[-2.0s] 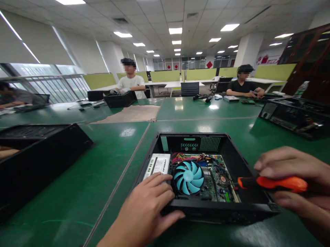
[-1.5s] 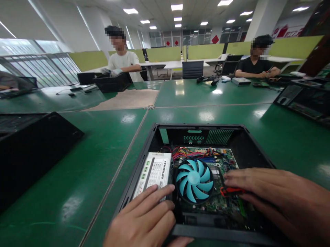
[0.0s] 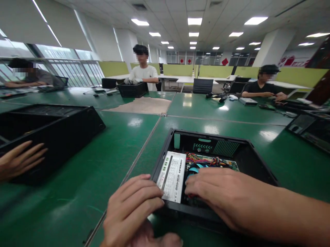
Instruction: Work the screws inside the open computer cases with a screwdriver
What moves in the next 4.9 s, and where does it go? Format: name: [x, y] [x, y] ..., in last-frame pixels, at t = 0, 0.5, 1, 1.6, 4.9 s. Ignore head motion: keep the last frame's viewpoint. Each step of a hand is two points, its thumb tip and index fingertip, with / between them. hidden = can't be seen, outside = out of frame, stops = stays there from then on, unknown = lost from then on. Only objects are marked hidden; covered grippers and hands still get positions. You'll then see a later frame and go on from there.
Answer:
open black computer case with teal fan: [206, 177] [204, 184] [211, 172] [204, 142] hidden
orange and black screwdriver: [211, 184] [202, 181] [227, 219] [210, 206] outside
right hand: [201, 202]/[184, 203] [212, 199]/[199, 191] [217, 219]/[211, 212] [212, 222]/[200, 215] outside

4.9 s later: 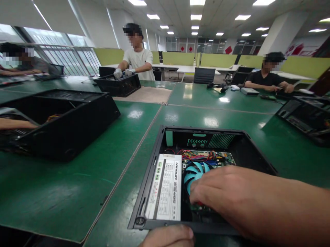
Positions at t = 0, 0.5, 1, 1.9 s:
open black computer case with teal fan: hidden hidden [207, 153] [199, 115]
orange and black screwdriver: [199, 204] [217, 201] [229, 199] [204, 155]

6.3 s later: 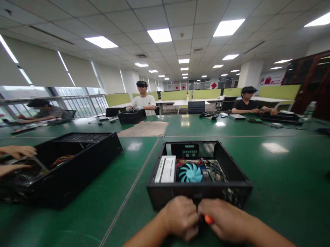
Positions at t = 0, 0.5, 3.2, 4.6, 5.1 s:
open black computer case with teal fan: [196, 175] [191, 150] hidden hidden hidden
orange and black screwdriver: [208, 220] [204, 197] [225, 218] hidden hidden
left hand: [204, 226]/[199, 216] [189, 190]/[184, 194] unknown
right hand: [203, 224]/[201, 218] [199, 198]/[197, 194] [235, 225]/[220, 222] outside/[184, 243] unknown

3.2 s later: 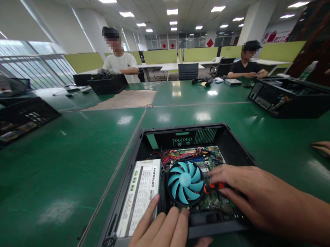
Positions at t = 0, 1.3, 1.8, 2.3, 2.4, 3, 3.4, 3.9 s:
open black computer case with teal fan: hidden hidden hidden hidden [183, 132] [181, 115] [181, 115] [181, 112]
orange and black screwdriver: [214, 187] hidden hidden hidden [194, 157] [191, 161] stops
right hand: [224, 192]/[209, 191] [173, 221]/[171, 214] unknown

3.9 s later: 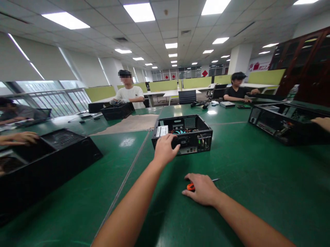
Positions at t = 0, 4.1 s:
open black computer case with teal fan: [183, 135] [184, 166]
left hand: [179, 146]/[177, 139] [181, 184]/[180, 171]
right hand: [184, 194]/[185, 180] [192, 193]/[184, 185]

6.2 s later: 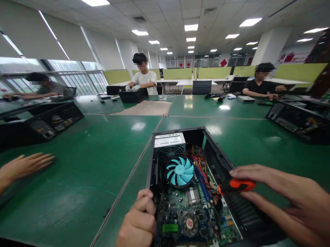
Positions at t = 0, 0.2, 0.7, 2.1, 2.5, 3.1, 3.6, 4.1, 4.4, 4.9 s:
open black computer case with teal fan: [193, 192] [194, 191] [192, 186] hidden [195, 176] [193, 133] [193, 133] [198, 159] [205, 191] [204, 190]
orange and black screwdriver: [235, 186] [208, 167] [199, 171] hidden [263, 202] [233, 173] [220, 160] [221, 163] [221, 166] [224, 175]
left hand: [154, 232]/outside [155, 219]/[140, 245] [152, 232]/outside unknown
right hand: [243, 191]/[227, 175] [214, 172]/[202, 165] [203, 175]/[191, 168] unknown

